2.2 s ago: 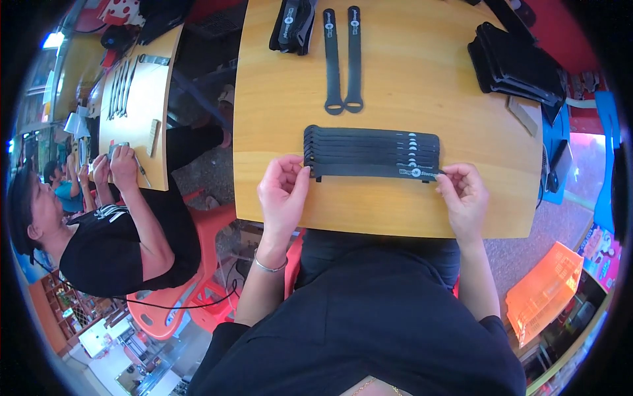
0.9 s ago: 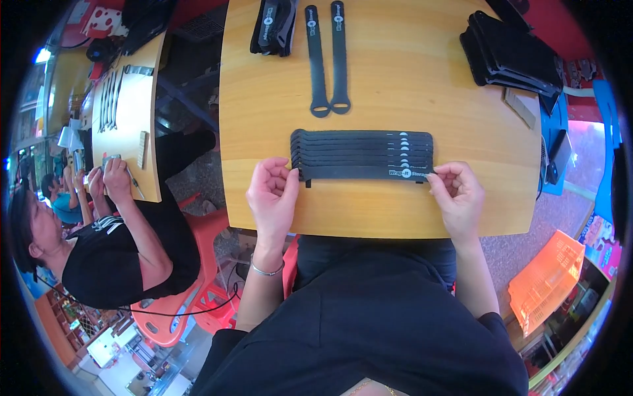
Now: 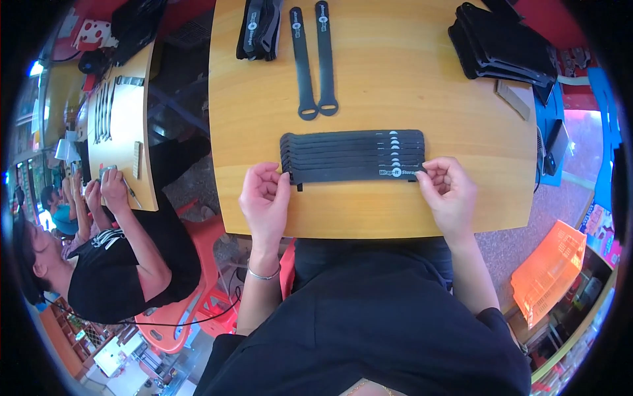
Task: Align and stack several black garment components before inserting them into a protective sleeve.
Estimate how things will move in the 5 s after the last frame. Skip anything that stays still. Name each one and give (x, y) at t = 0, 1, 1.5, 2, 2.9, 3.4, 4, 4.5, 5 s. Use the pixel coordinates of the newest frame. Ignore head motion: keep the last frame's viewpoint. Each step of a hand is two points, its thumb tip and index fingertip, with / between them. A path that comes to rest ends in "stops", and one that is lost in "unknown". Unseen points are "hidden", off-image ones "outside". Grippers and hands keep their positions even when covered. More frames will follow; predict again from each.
left hand: (288, 173)/(279, 165) (288, 174)/(279, 165) (287, 174)/(278, 166) (287, 174)/(280, 166) (288, 174)/(281, 166) (288, 175)/(282, 167) (320, 193)/(306, 160) (380, 212)/(365, 157) (380, 214)/(368, 159)

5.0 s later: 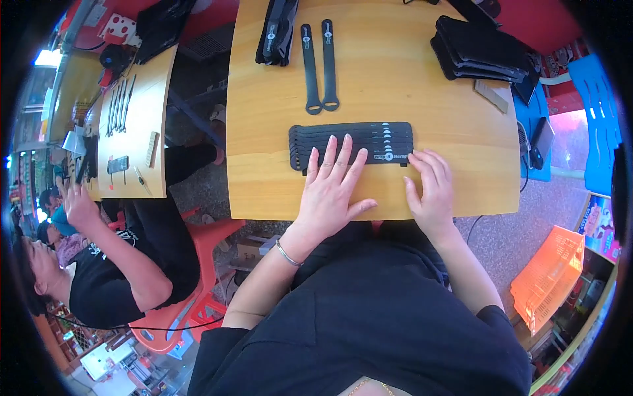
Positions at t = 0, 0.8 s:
left hand: (377, 200)/(366, 148) (383, 198)/(382, 163)
right hand: (415, 178)/(418, 155) (439, 227)/(429, 193)

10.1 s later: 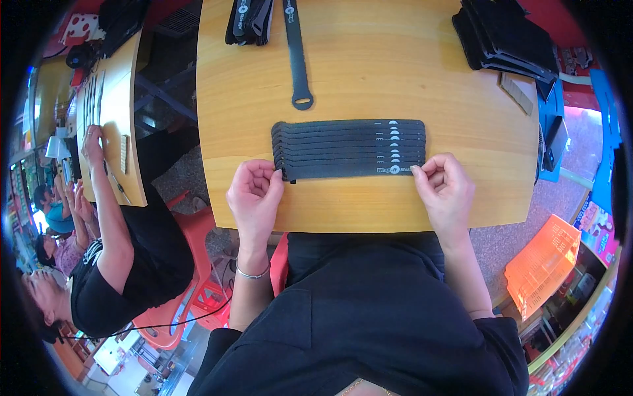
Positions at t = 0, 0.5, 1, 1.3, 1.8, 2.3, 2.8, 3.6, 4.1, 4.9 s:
black cable tie strap: (296, 51) (296, 51) (296, 51) (296, 51) (296, 51) (296, 51) (296, 51) (296, 51) (305, 42) (369, 220)
left hand: (281, 170)/(274, 165) (280, 169)/(273, 164) (280, 169)/(273, 164) (280, 170)/(272, 163) (320, 195)/(314, 172) (386, 213)/(375, 161) (387, 215)/(377, 161) (299, 114)/(289, 101) (312, 82)/(279, 49) (310, 213)/(303, 203)
right hand: (418, 167)/(429, 168) (418, 166)/(428, 168) (418, 166)/(428, 167) (420, 166)/(429, 168) (447, 169)/(448, 163) (440, 185)/(444, 161) (406, 191)/(411, 166) (348, 176)/(349, 124) (340, 178)/(338, 128) (430, 195)/(424, 158)

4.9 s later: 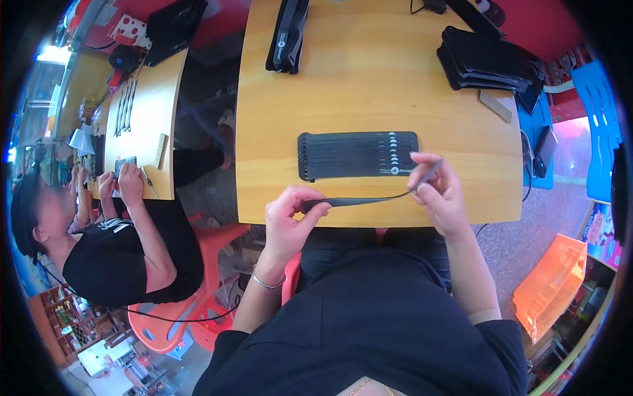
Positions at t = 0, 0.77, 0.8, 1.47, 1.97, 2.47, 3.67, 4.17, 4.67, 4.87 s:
black cable tie strap: (374, 200) (361, 183) (361, 183) (361, 177) stops
left hand: (327, 202)/(322, 191) (304, 185)/(304, 176) (303, 185)/(304, 176) (303, 179)/(300, 166) (303, 179)/(297, 162) unknown
right hand: (422, 181)/(416, 154) (424, 182)/(420, 173) (424, 181)/(420, 172) (424, 178)/(425, 168) stops

